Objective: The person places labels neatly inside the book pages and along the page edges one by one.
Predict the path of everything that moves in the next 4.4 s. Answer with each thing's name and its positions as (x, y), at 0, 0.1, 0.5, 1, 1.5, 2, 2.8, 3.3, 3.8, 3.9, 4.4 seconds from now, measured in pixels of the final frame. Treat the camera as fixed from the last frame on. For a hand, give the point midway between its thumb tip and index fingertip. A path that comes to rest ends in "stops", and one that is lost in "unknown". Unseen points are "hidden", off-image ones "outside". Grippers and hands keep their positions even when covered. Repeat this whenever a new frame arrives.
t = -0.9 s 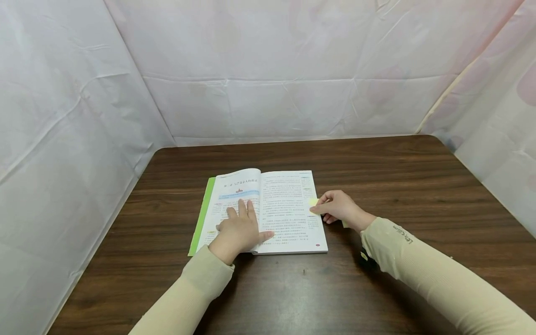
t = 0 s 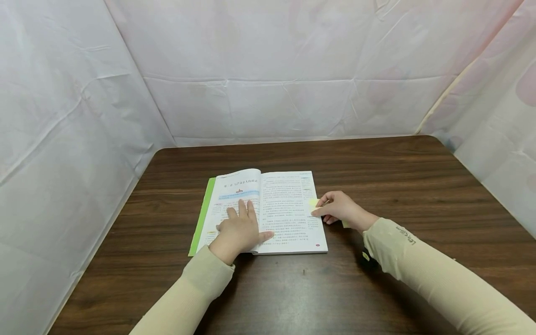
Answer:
right hand: (315, 213) (315, 213) (317, 213) (325, 207) (335, 208) (339, 218) (346, 227) (348, 228) (348, 228) (348, 227) (347, 219)

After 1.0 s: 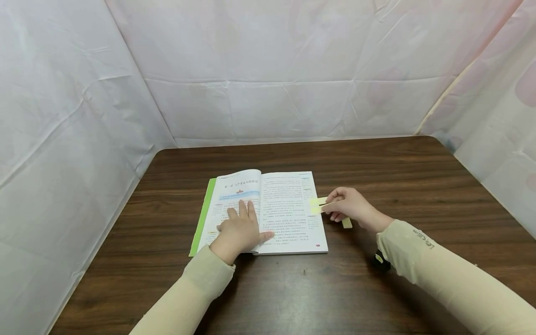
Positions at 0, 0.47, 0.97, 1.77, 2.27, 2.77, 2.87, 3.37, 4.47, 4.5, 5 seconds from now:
yellow sticky label: hidden hidden hidden hidden hidden hidden hidden (346, 216) (347, 209) (347, 208) (347, 204)
right hand: (325, 207) (335, 208) (339, 218) (346, 227) (348, 228) (348, 228) (348, 227) (347, 219) (343, 211) stops

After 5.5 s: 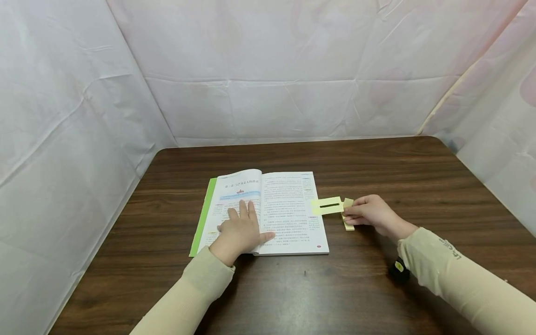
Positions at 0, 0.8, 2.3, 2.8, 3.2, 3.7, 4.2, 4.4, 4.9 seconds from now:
yellow sticky label: (348, 204) (350, 202) (350, 202) (354, 200) stops
right hand: (344, 214) (344, 212) (345, 211) (345, 208) stops

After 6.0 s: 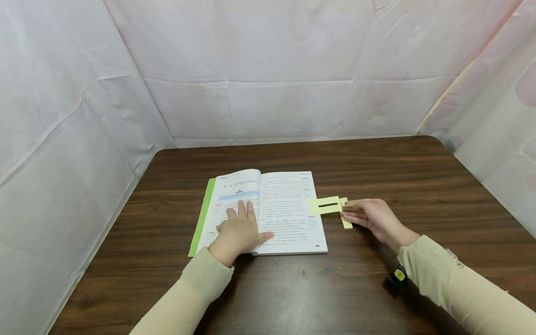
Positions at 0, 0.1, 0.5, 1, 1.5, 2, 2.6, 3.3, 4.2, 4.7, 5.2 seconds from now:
yellow sticky label: (350, 204) (350, 204) (351, 204) (355, 202) (355, 203) (347, 203) (340, 210) (331, 217) (324, 223) (320, 227) (321, 230)
right hand: (349, 207) (350, 206) (349, 202) (352, 201) (352, 200) (346, 205) (337, 212) (326, 221) (325, 231) (326, 233) (325, 236)

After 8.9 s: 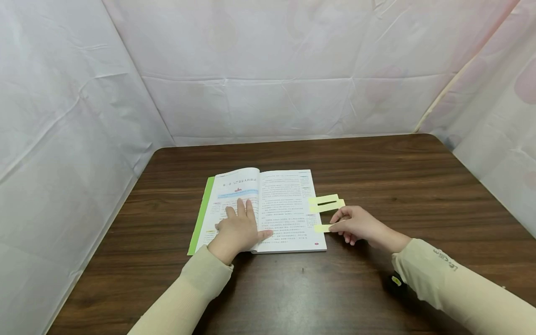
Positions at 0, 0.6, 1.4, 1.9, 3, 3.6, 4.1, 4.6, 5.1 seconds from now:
yellow sticky label: hidden hidden hidden (347, 216) (348, 212) (349, 206) (350, 201) stops
right hand: (330, 229) (343, 219) (346, 224) (349, 222) (345, 214) stops

